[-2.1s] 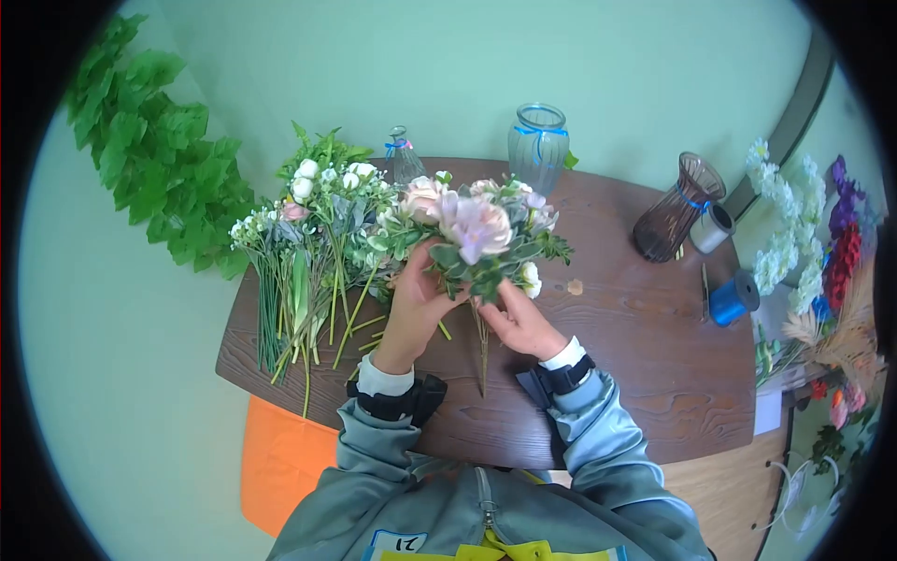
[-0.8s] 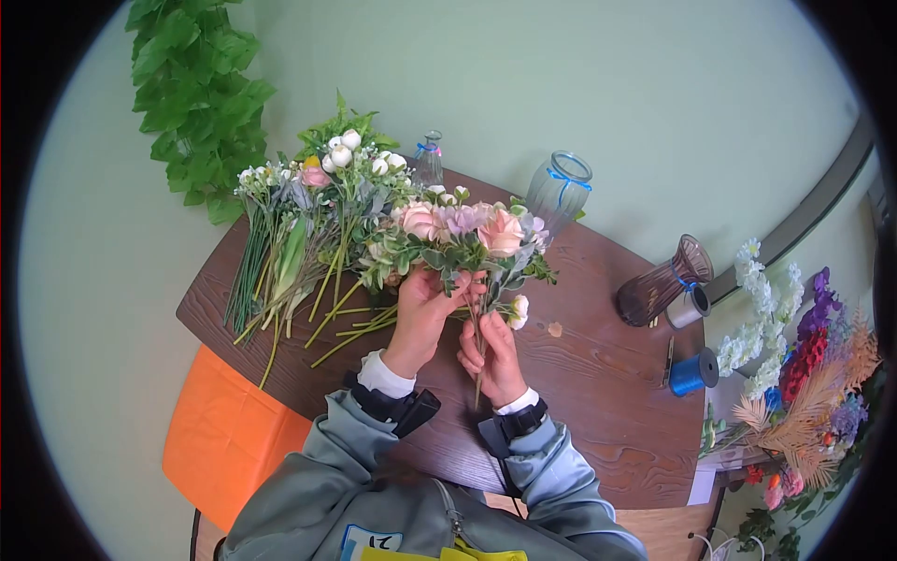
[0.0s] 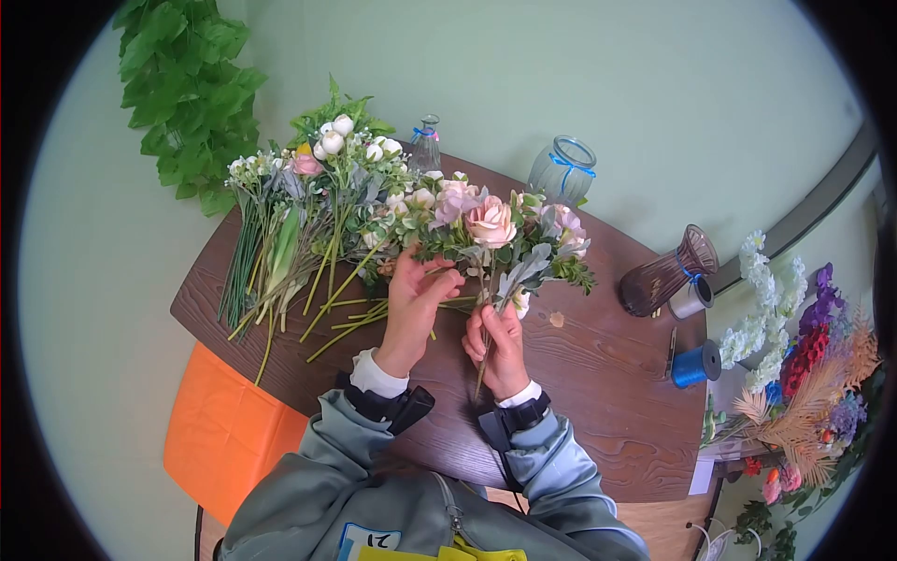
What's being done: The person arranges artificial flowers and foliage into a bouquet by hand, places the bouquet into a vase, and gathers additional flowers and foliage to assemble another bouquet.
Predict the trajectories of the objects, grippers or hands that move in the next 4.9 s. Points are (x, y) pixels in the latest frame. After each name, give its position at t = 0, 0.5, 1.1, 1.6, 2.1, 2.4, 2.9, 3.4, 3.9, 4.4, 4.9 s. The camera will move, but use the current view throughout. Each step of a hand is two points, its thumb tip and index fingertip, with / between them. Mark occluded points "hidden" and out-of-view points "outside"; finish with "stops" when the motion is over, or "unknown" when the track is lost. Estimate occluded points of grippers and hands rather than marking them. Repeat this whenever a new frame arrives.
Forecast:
left hand: (454, 276)/(442, 252) (467, 274)/(416, 204) (422, 254)/(415, 232) (450, 266)/(403, 207) (416, 244)/(413, 239) (410, 244)/(414, 242) (422, 266)/(413, 242) (420, 263)/(411, 244) (413, 254)/(411, 249) (405, 232)/(411, 228) (444, 254)/(424, 226)
right hand: (491, 308)/(485, 303) (473, 322)/(477, 298) (471, 322)/(475, 307) (462, 328)/(468, 321) (461, 330)/(472, 330) (464, 325)/(474, 322) (461, 326)/(465, 324) (459, 329)/(463, 325) (460, 329)/(464, 325) (469, 322)/(476, 316) unknown

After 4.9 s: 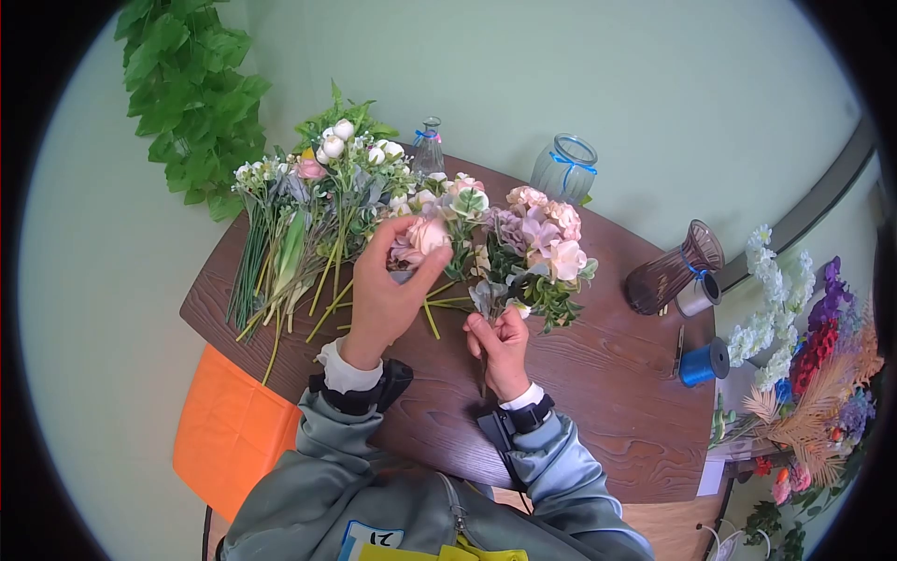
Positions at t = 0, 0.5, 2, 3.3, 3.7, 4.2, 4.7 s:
pink and lilac flower bouquet: (498, 250) (502, 239) (465, 272) (450, 270) (452, 266) (513, 244) (537, 233)
left hand: (443, 253)/(422, 225) (473, 287)/(472, 260) (428, 285)/(416, 239) (391, 249)/(393, 229) (367, 237)/(372, 209) (458, 280)/(462, 264) (522, 328)/(526, 295)

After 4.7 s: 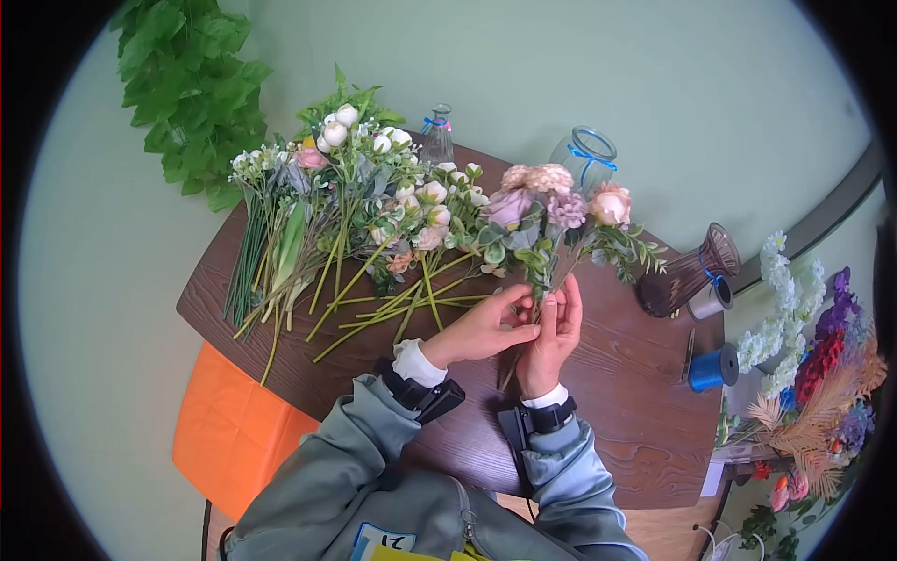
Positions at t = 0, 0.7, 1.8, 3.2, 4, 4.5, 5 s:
pink and lilac flower bouquet: (554, 231) (535, 223) (547, 229) (437, 153) (248, 156) (398, 155) (427, 166)
white peony bud bunch: (356, 154) (356, 154) (356, 154) (356, 154) (416, 166) (483, 223) (494, 230)
left hand: (536, 332)/(540, 296) (522, 320)/(525, 290) (501, 300)/(521, 284) (399, 256)/(413, 253) (256, 241)/(271, 236) (391, 233)/(410, 217) (414, 241)/(422, 243)
right hand: (553, 299)/(566, 277) (529, 299)/(544, 276) (524, 306)/(535, 283) (427, 283)/(418, 273) (370, 237)/(373, 227) (474, 276)/(479, 250) (492, 275)/(497, 255)

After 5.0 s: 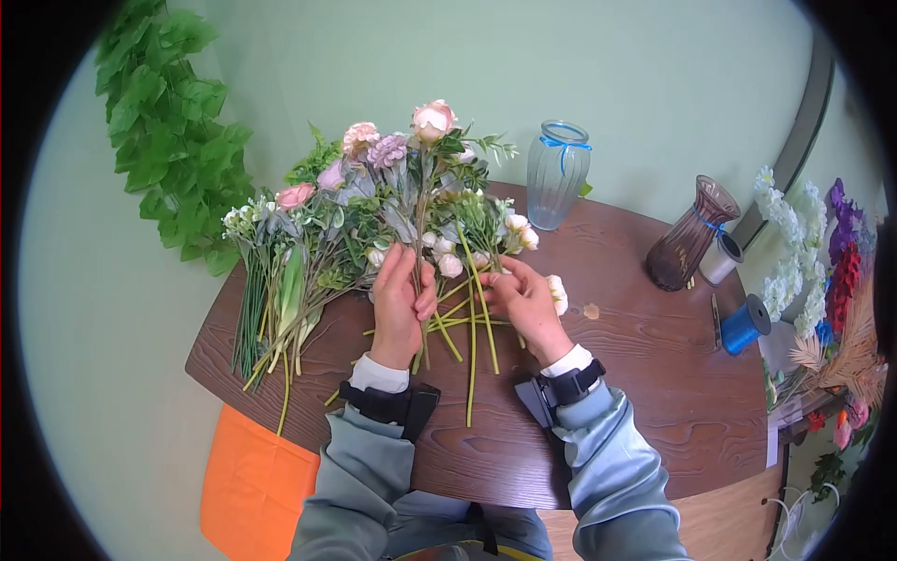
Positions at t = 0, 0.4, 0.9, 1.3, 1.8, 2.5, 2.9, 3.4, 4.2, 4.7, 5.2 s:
pink and lilac flower bouquet: (406, 175) (378, 180) (359, 186) (351, 189) (355, 196) (347, 181) (358, 181) (380, 186) (419, 160) (481, 231) (518, 200)
white peony bud bunch: (488, 236) (492, 174) (538, 149) (471, 163) (533, 146) (434, 193) (431, 200) (459, 189) (477, 207) (575, 297) (609, 269)
left hand: (408, 251)/(416, 252) (401, 256)/(407, 259) (396, 256)/(404, 266) (408, 256)/(412, 257) (403, 258)/(405, 253) (425, 265)/(436, 258) (440, 272)/(446, 268) (454, 277)/(460, 262) (455, 283)/(470, 273) (476, 328)/(477, 297) (496, 308)/(505, 305)
right hand: (494, 277)/(496, 260) (495, 270)/(503, 239) (526, 259)/(526, 231) (495, 276)/(500, 248) (525, 263)/(541, 229) (475, 289)/(473, 262) (464, 292)/(466, 269) (472, 283)/(473, 275) (469, 289)/(482, 267) (503, 331)/(498, 300) (500, 291)/(498, 290)

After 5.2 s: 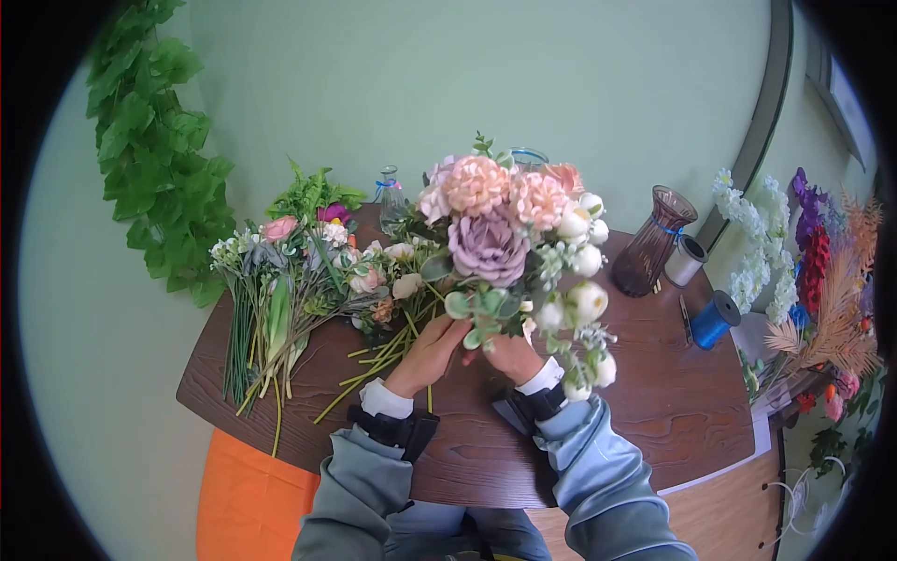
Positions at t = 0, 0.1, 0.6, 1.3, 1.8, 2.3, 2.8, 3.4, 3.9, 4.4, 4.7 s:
pink and lilac flower bouquet: (484, 224) (489, 218) (429, 195) (418, 207) (426, 209) (427, 212) (438, 214) (454, 223) (466, 230) (455, 227) (448, 225)
white peony bud bunch: (572, 280) (574, 267) (494, 203) (483, 205) (492, 213) (495, 215) (505, 218) (513, 222) (531, 237) stops
left hand: (469, 323)/(478, 319) (470, 317)/(481, 326) (449, 298)/(455, 329) (445, 298)/(451, 326) (450, 301)/(454, 328) stops
right hand: (472, 308)/(470, 307) (472, 300)/(462, 312) (493, 267)/(481, 263) (526, 258)/(541, 239) (520, 264)/(535, 246) (531, 261)/(545, 248) (511, 267)/(528, 251) (504, 271)/(513, 266) (514, 269)/(527, 255) (515, 268)/(527, 257) (517, 269)/(523, 262)

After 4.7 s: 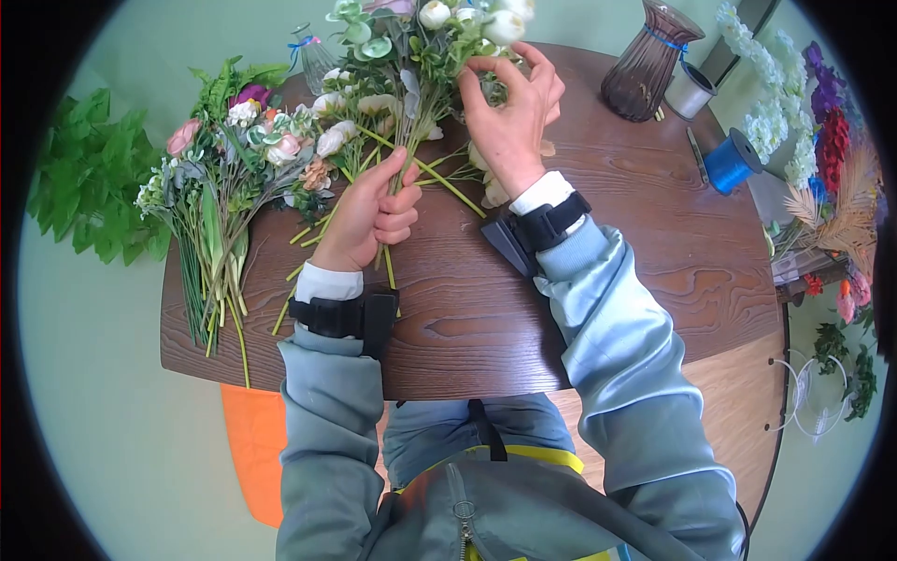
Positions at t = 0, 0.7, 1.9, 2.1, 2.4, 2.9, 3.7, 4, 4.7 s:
pink and lilac flower bouquet: (353, 45) (330, 47) hidden hidden hidden hidden hidden hidden (397, 32)
white peony bud bunch: (469, 34) (415, 31) (439, 27) (442, 26) (438, 26) (438, 26) (437, 26) (438, 25) (478, 27)
right hand: (465, 79)/(473, 70) (469, 73)/(476, 64) (459, 79)/(459, 73) (458, 79)/(459, 74) (461, 77)/(460, 71) (468, 68)/(461, 63) (457, 78)/(454, 74) (464, 76)/(460, 68) (404, 106)/(424, 87)

